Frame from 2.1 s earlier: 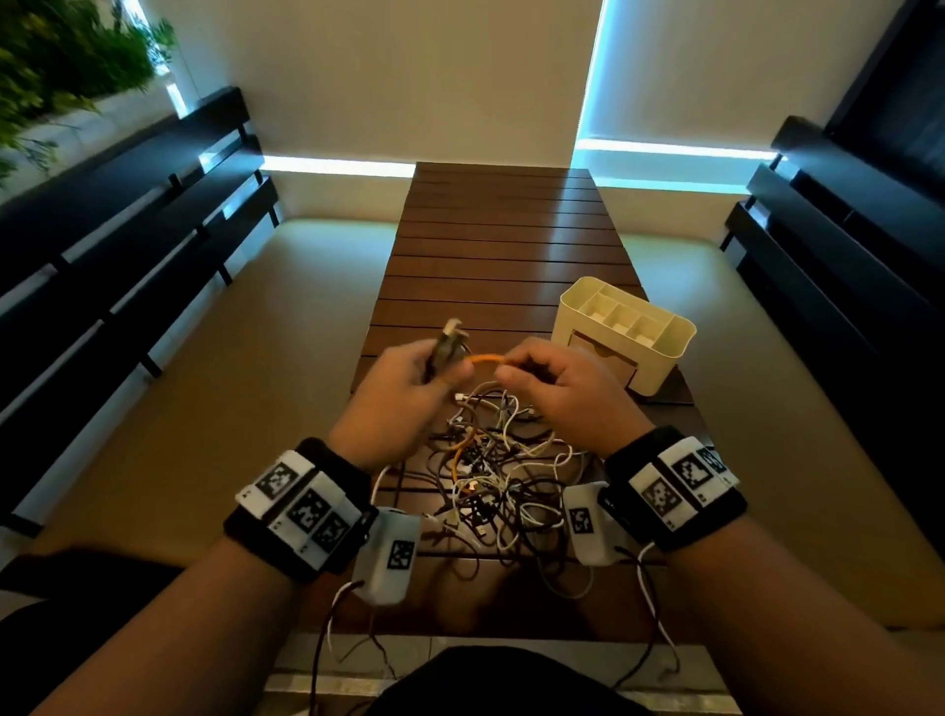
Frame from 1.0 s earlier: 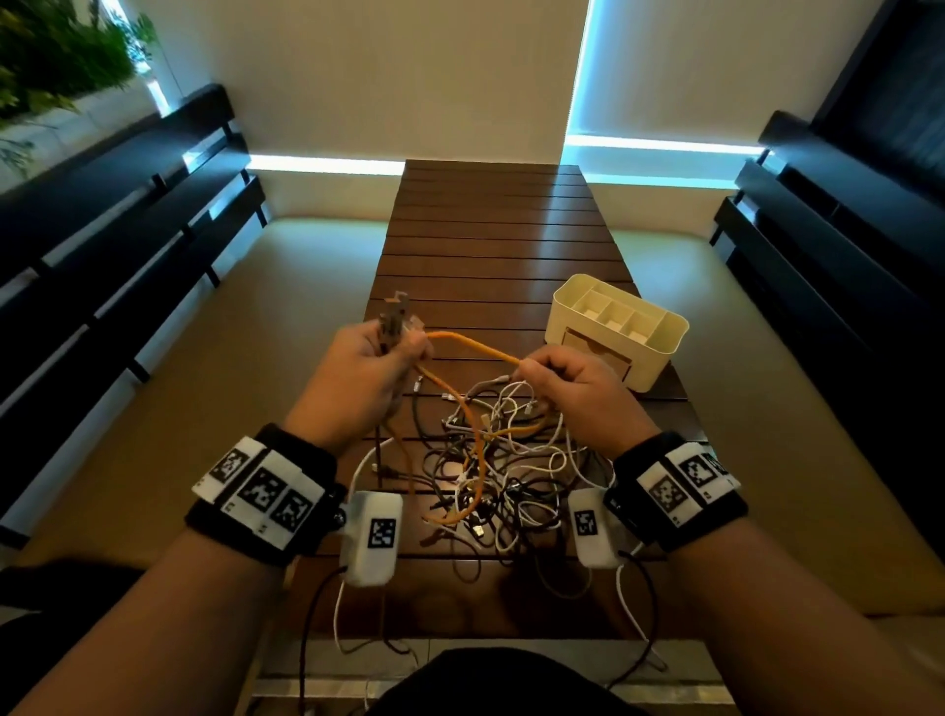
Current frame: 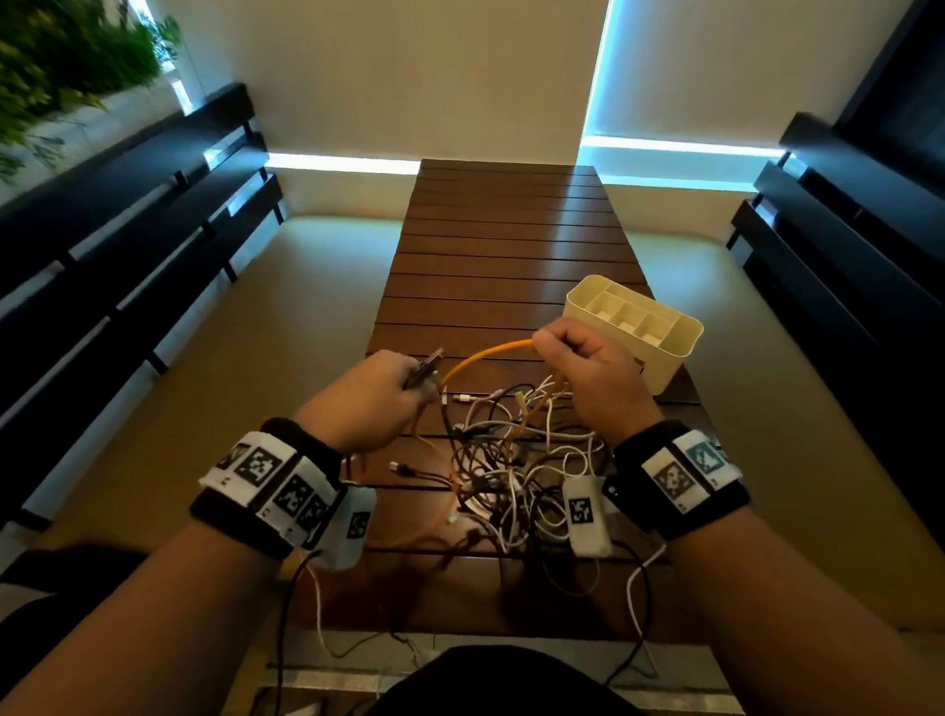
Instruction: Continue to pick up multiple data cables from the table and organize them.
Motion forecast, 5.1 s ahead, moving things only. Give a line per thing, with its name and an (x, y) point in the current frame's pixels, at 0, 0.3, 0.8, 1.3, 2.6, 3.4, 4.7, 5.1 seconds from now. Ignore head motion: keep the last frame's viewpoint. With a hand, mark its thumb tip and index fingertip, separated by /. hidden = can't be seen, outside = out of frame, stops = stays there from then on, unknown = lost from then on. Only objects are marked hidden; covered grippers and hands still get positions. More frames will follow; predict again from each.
bundle of orange, black and white data cables: (421, 378) (461, 358) (408, 345) (463, 354) (484, 366) (478, 444) (401, 380) (392, 394)
left hand: (440, 380)/(430, 409) (486, 358)/(479, 382) (435, 344)/(431, 377) (484, 360)/(484, 381) (515, 370)/(520, 401) (515, 326)/(516, 354) (355, 244)/(375, 262) (346, 258)/(365, 276)
right hand: (539, 331)/(530, 350) (498, 346)/(495, 356) (534, 336)/(517, 361) (504, 335)/(493, 339) (550, 443)/(543, 448) (459, 508)/(448, 457) (454, 575)/(449, 572) (475, 588)/(476, 618)

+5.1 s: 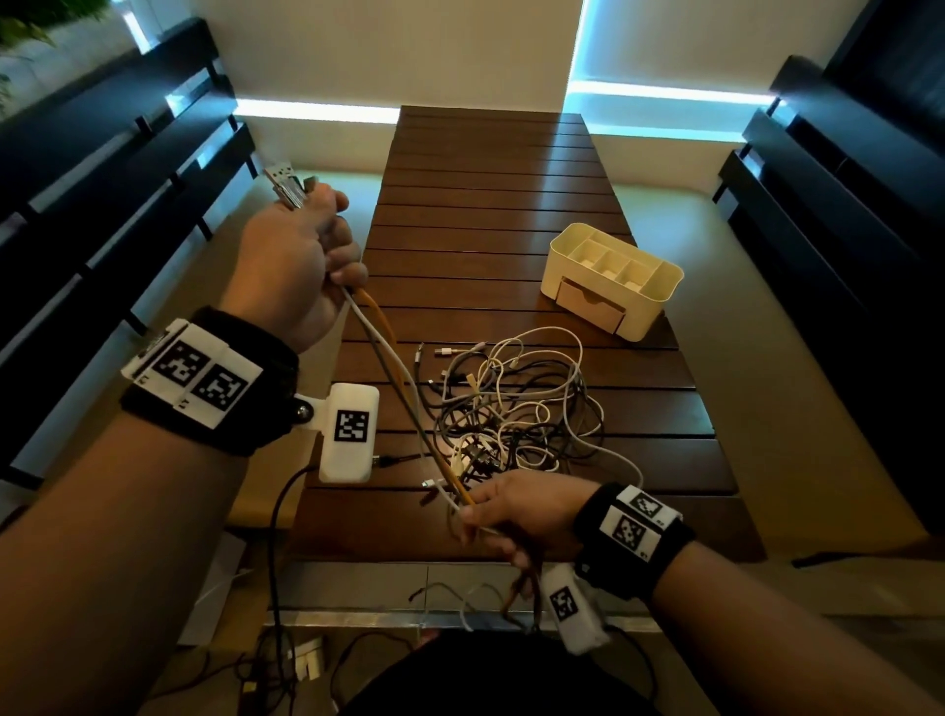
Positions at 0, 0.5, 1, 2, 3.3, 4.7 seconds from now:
bundle of orange, black and white data cables: (375, 328) (364, 377) (345, 424) (343, 393) (427, 317) (440, 316)
left hand: (322, 188)/(343, 206) (353, 264)/(377, 284) (337, 343)/(364, 361) (345, 335)/(368, 332) (447, 300)/(466, 326) (475, 318)/(475, 331)
right hand: (461, 512)/(462, 537) (462, 482)/(459, 483) (421, 451)/(420, 450) (411, 352)/(412, 355) (449, 332)/(456, 336) (484, 314)/(485, 314)

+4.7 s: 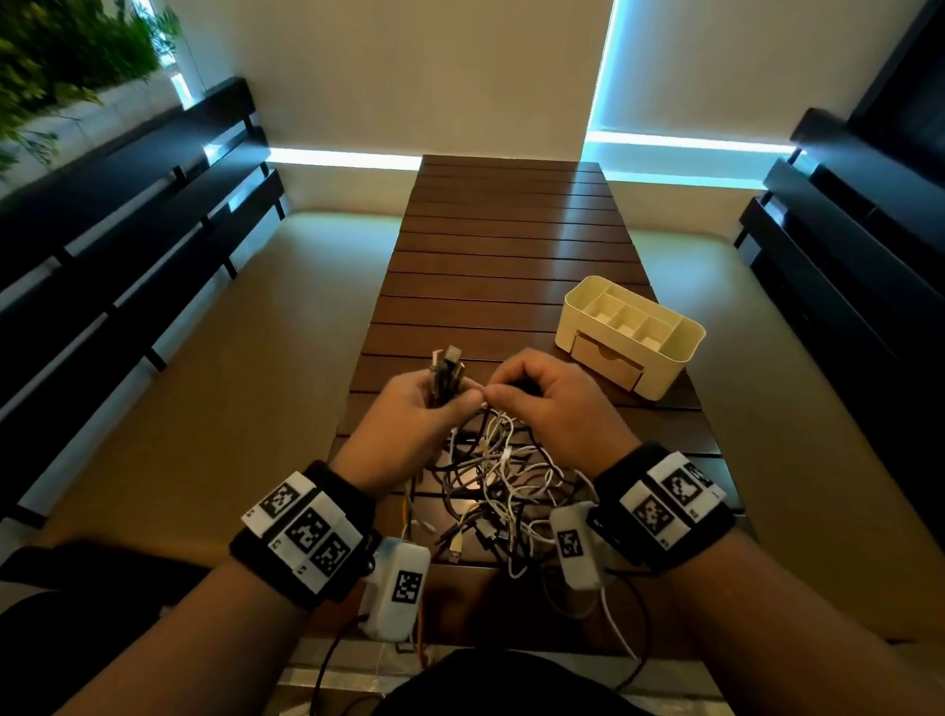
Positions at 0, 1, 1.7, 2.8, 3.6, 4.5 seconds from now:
bundle of orange, black and white data cables: (443, 390) (432, 383) (365, 375) (417, 388) (396, 359) (447, 394)
left hand: (479, 394)/(480, 405) (461, 386)/(462, 399) (387, 376)/(388, 387) (439, 393)/(440, 410) (423, 359)/(426, 377) (471, 402)/(457, 422)
right hand: (489, 388)/(490, 389) (477, 407)/(479, 410) (502, 407)/(509, 421) (488, 400)/(494, 410) (518, 378)/(509, 380) (482, 390)/(481, 394)

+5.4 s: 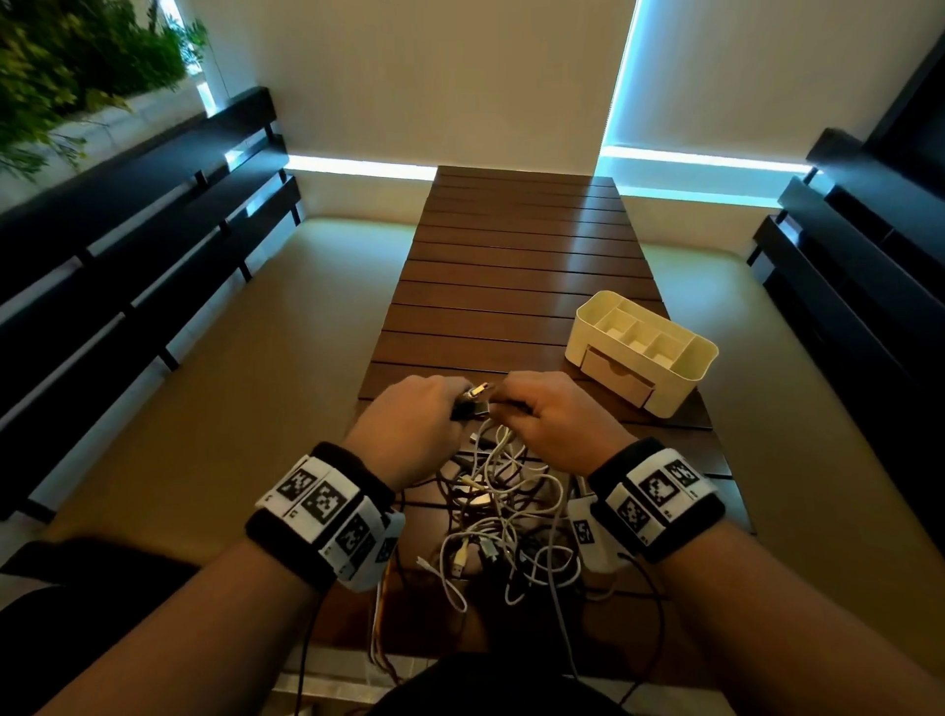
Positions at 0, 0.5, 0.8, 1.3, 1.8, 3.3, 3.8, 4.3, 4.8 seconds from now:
bundle of orange, black and white data cables: (467, 404) (399, 342) (406, 374) (447, 373) (431, 377) (385, 371) (438, 439) (340, 467) (407, 460)
left hand: (469, 405)/(469, 420) (422, 341)/(419, 365) (404, 381)/(402, 401) (456, 386)/(455, 408) (464, 377)/(443, 415) (425, 374)/(426, 393) (471, 463)/(447, 490) (363, 393)/(383, 389) (418, 396)/(436, 393)
right hand: (492, 406)/(487, 411) (520, 403)/(518, 420) (529, 364)/(508, 374) (497, 373)/(493, 382) (487, 376)/(482, 379) (515, 421)/(518, 432) (475, 466)/(463, 449) (514, 618)/(512, 604) (395, 532)/(391, 492)

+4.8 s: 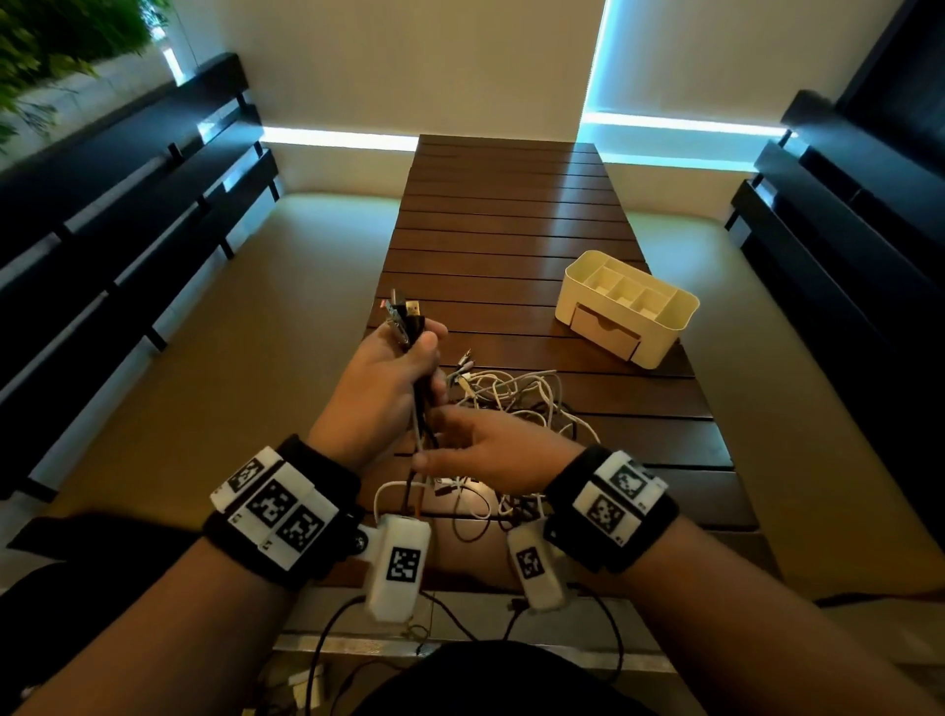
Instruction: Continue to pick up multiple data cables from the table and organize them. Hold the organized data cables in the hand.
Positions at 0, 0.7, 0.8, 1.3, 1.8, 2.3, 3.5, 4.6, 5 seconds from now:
bundle of orange, black and white data cables: (419, 396) (358, 359) (357, 350) (394, 383) (376, 405) (357, 433) (381, 407) (378, 426) (369, 424)
left hand: (428, 334)/(445, 332) (308, 235)/(325, 240) (308, 223)/(326, 229) (380, 270)/(396, 279) (349, 289)/(365, 304) (351, 349)/(367, 363) (390, 327)/(402, 340) (376, 341)/(392, 353) (368, 343)/(382, 355)
right hand: (412, 460)/(404, 430) (393, 497)/(399, 491) (388, 496)/(395, 470) (358, 458)/(358, 439) (401, 581)/(407, 565) (483, 422)/(479, 430) (472, 467)/(471, 466) (460, 489)/(457, 484) (469, 451)/(463, 449)

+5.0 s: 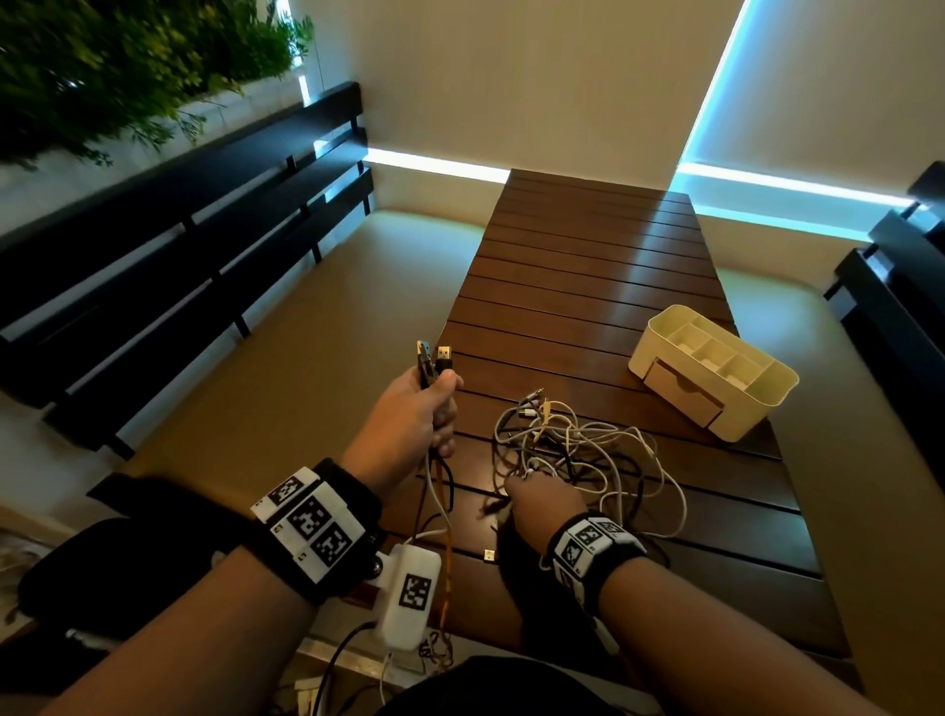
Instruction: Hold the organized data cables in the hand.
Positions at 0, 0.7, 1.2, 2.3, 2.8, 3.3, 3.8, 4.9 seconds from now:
bundle of orange, black and white data cables: (436, 455) (482, 417) (502, 414) (469, 494) (459, 495) (443, 485) (507, 424) (508, 425)
black data cable: (496, 505) (552, 347) (529, 367) (501, 451) (488, 452) (471, 442) (540, 403) (545, 390)
left hand: (448, 372)/(460, 387) (499, 355)/(503, 368) (524, 367)/(526, 380) (504, 440)/(502, 461) (488, 441)/(486, 454) (471, 434)/(470, 448) (537, 411)/(545, 410) (538, 413)/(541, 432)
right hand: (522, 496)/(516, 491) (554, 361)/(548, 365) (537, 388)/(536, 399) (479, 564)/(494, 522) (453, 545)/(460, 537) (457, 523)/(459, 521) (545, 387)/(549, 385) (564, 364)/(570, 363)

